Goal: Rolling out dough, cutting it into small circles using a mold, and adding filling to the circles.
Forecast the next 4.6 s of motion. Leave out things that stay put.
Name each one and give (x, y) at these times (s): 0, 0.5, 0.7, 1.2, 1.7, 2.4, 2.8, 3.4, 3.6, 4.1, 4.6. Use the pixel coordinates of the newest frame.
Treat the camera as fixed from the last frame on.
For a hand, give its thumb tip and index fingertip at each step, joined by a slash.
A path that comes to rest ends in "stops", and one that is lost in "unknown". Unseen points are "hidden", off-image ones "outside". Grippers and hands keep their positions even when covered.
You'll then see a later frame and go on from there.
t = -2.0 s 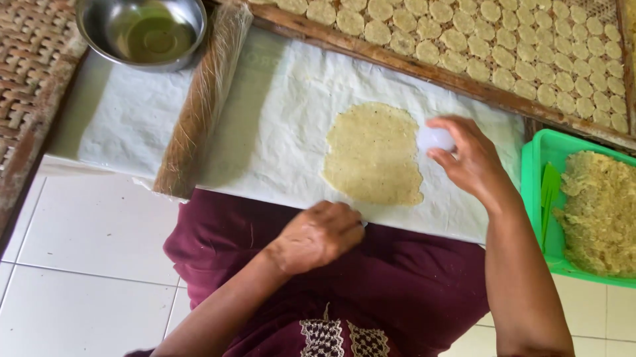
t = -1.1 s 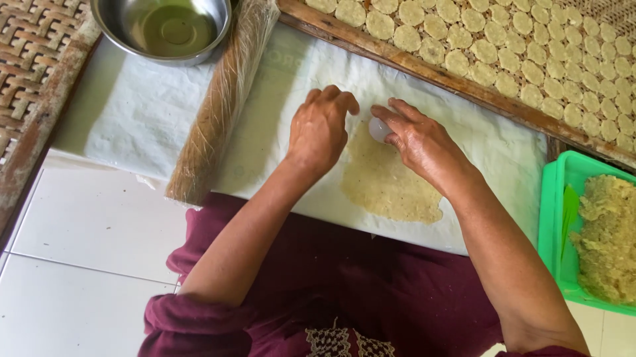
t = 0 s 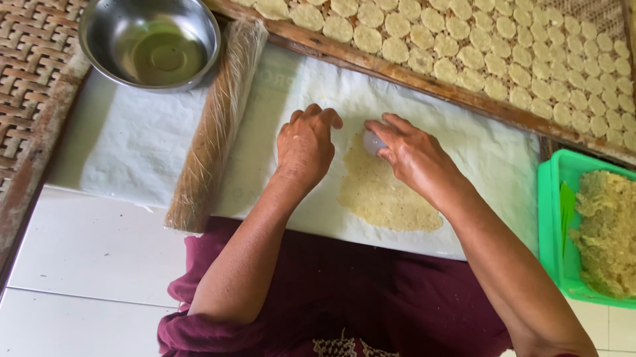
small translucent round plastic mold: (377, 141) (429, 141) (416, 142) (408, 139) (408, 139) (463, 119) (447, 141) (366, 158) (363, 157) (366, 160) (371, 159)
left hand: (318, 137)/(334, 123) (306, 141)/(318, 132) (303, 140)/(316, 130) (302, 139)/(317, 129) (304, 140)/(319, 131) (302, 140)/(319, 131) (295, 137)/(314, 128) (300, 138)/(313, 129) stops
right hand: (381, 151)/(370, 124) (428, 156)/(423, 122) (417, 155)/(410, 124) (410, 154)/(401, 123) (412, 149)/(403, 123) (455, 135)/(455, 102) (445, 156)/(443, 121) (372, 175)/(360, 144) (372, 172)/(358, 143) (374, 172)/(359, 146) (381, 168)/(368, 139)

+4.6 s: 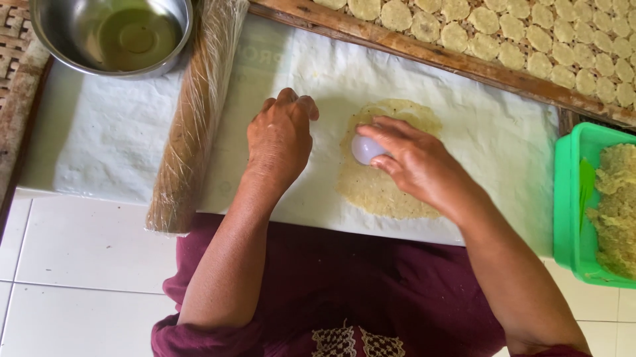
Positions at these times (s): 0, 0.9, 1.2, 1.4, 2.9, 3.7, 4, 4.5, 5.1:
small translucent round plastic mold: (369, 148) (399, 148) (398, 149) (401, 147) (439, 151) (437, 152) (439, 152) (454, 152) (363, 180)
left hand: (293, 123)/(308, 114) (291, 128)/(309, 115) (292, 126)/(310, 115) (293, 128)/(311, 117) (293, 131)/(313, 119) (297, 132)/(319, 122) (296, 130)/(317, 120) (300, 126)/(318, 117) (302, 124)/(315, 115)
right hand: (380, 158)/(365, 126) (400, 164)/(394, 129) (402, 166)/(393, 133) (404, 164)/(397, 132) (438, 165)/(438, 130) (437, 162)/(433, 129) (438, 165)/(433, 130) (459, 169)/(455, 130) (370, 198)/(356, 162)

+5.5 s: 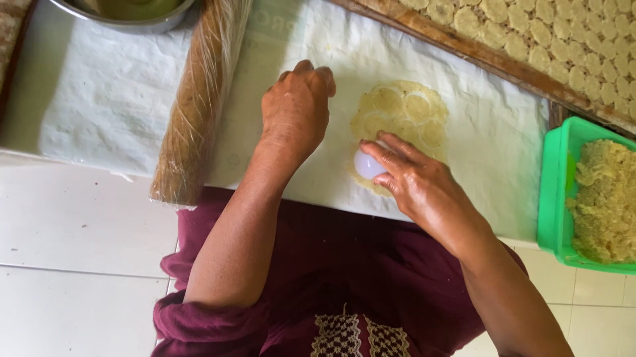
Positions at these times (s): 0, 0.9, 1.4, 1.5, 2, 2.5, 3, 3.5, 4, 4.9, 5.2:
small translucent round plastic mold: (372, 163) (437, 145) (408, 168) (408, 167) (404, 166) (402, 169) (406, 169) (459, 171) (405, 168) stops
right hand: (376, 177)/(367, 143) (430, 166)/(434, 121) (408, 183)/(406, 147) (406, 182)/(404, 146) (406, 181)/(403, 147) (405, 181)/(401, 148) (406, 182)/(402, 149) (453, 188)/(461, 150) (406, 184)/(401, 150) stops

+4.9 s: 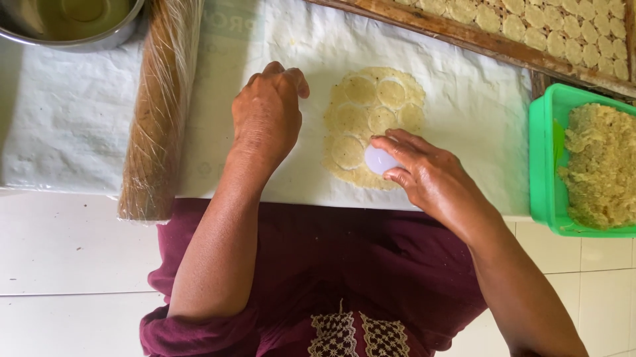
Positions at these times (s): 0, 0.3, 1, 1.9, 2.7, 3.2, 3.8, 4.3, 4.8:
small translucent round plastic mold: (382, 158) (383, 153) (444, 148) (420, 148) (421, 152) (420, 150) (417, 150) (423, 152) (492, 137)
right hand: (385, 174)/(374, 138) (384, 169)/(374, 135) (435, 165)/(434, 127) (417, 165)/(412, 129) (415, 165)/(408, 133) (414, 166)/(409, 132) (410, 163)/(408, 129) (412, 161)/(408, 129) (484, 151)/(477, 119)

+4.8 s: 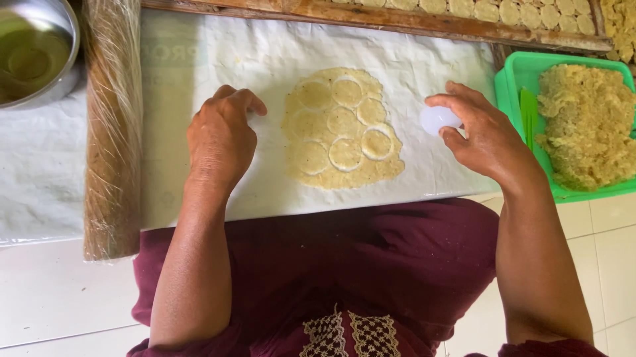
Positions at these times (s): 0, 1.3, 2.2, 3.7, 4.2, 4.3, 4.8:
small translucent round plastic mold: (439, 119) hidden (474, 171) stops
left hand: (231, 127)/(257, 114) (293, 117)/(286, 89) (288, 30)/outside (275, 124)/(288, 100) (272, 124)/(281, 103) stops
right hand: (445, 132)/(431, 102) (20, 37)/(110, 30) (337, 79)/(296, 64) (339, 112)/(303, 106) (359, 97)/(329, 90) (355, 95)/(337, 88) (339, 104)/(326, 94)

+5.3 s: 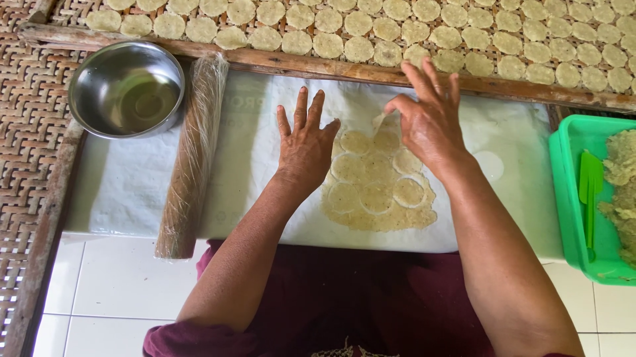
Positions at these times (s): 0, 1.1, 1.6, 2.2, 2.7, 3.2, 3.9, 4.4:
scrap of yellow dough: (381, 120) (403, 124) (418, 137) (435, 143) (444, 144) stops
left hand: (324, 144)/(336, 126) (324, 142)/(336, 124) (322, 145)/(335, 124) (318, 144)/(333, 121) (300, 136)/(323, 116) (310, 139)/(333, 119) (319, 150)/(336, 135) (309, 140)/(333, 115)
right hand: (404, 114)/(390, 116) (440, 121)/(407, 124) (447, 138)/(437, 115) (453, 145)/(444, 143) (475, 146)/(451, 142) (461, 142)/(462, 126) (462, 131)/(455, 117) (464, 132)/(456, 118)

